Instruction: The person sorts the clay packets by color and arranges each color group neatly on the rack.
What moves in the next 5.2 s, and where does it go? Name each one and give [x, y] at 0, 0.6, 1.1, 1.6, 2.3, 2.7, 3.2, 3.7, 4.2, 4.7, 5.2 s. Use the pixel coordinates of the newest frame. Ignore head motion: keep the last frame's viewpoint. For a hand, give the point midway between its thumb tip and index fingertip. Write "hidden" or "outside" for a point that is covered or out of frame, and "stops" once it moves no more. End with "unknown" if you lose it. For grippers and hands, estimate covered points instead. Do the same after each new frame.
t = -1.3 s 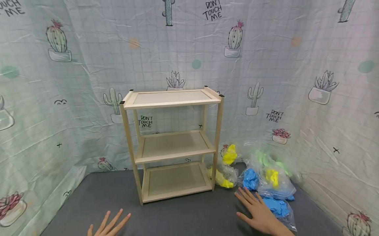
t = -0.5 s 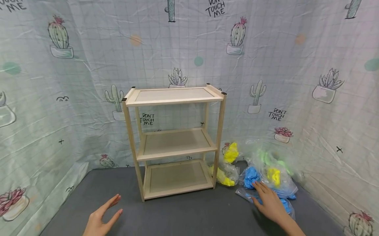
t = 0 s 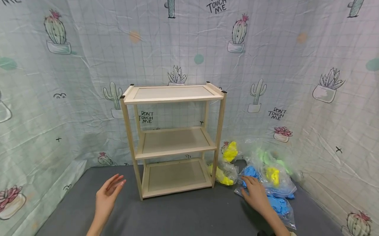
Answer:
yellow clay in clear plastic bag: [223, 176] [223, 176] [223, 176] [222, 174] [221, 173] [222, 171] [224, 173] [228, 172] [236, 157] [247, 118] [244, 82]
left hand: [118, 181] [132, 169] [137, 167] stops
right hand: [239, 183] [226, 179] [224, 176] [223, 177] [223, 176] [225, 173] [226, 175] [233, 176] [243, 161] [256, 121] [255, 85]

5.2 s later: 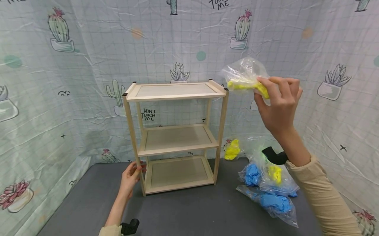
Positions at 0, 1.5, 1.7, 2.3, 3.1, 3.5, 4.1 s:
yellow clay in clear plastic bag: [246, 80] [194, 86] [188, 85] [162, 85] [150, 86] stops
right hand: [257, 83] [195, 94] [187, 94] [162, 94] [148, 97] [159, 97] [206, 119]

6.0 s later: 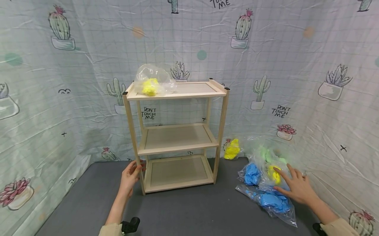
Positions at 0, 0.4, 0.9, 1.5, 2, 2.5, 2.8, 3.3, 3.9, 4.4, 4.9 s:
yellow clay in clear plastic bag: [274, 174] [274, 174] [274, 175] [270, 177] [270, 172] [268, 164] [265, 152] [262, 132] [260, 95] [240, 72] [216, 76]
right hand: [273, 178] [271, 180] [269, 181] [267, 183] [270, 176] [267, 167] [265, 158] [264, 138] [262, 104] [241, 82] [213, 83]

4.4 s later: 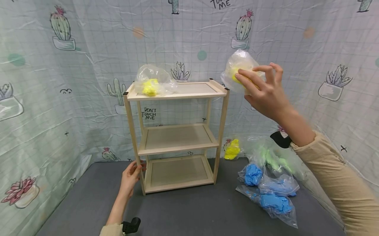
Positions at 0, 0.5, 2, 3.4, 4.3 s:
yellow clay in clear plastic bag: [240, 72] [216, 76] [190, 83] [180, 82] [180, 82]
right hand: [241, 82] [213, 83] [194, 90] [192, 96] [241, 120]

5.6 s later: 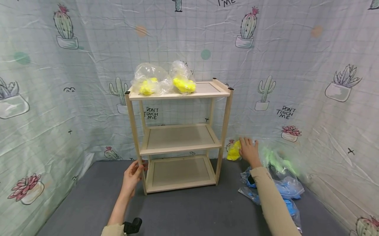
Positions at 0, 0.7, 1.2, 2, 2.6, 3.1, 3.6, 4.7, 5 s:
yellow clay in long clear plastic bag: [235, 151] [239, 155] [239, 155] [239, 156] [239, 160] [244, 153] [252, 141] [250, 79] [240, 73]
right hand: [239, 144] [246, 144] [246, 148] [242, 151] [241, 156] [248, 150] [262, 139] [266, 73] [250, 67]

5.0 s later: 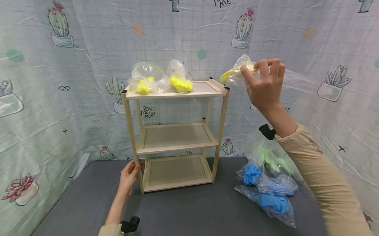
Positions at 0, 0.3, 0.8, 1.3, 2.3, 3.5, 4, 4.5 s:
yellow clay in long clear plastic bag: [236, 73] [224, 80] [214, 86] [215, 85] [212, 82] [204, 82] stops
right hand: [246, 67] [230, 75] [223, 94] [230, 95] [218, 84] [214, 96] [244, 118] [263, 167]

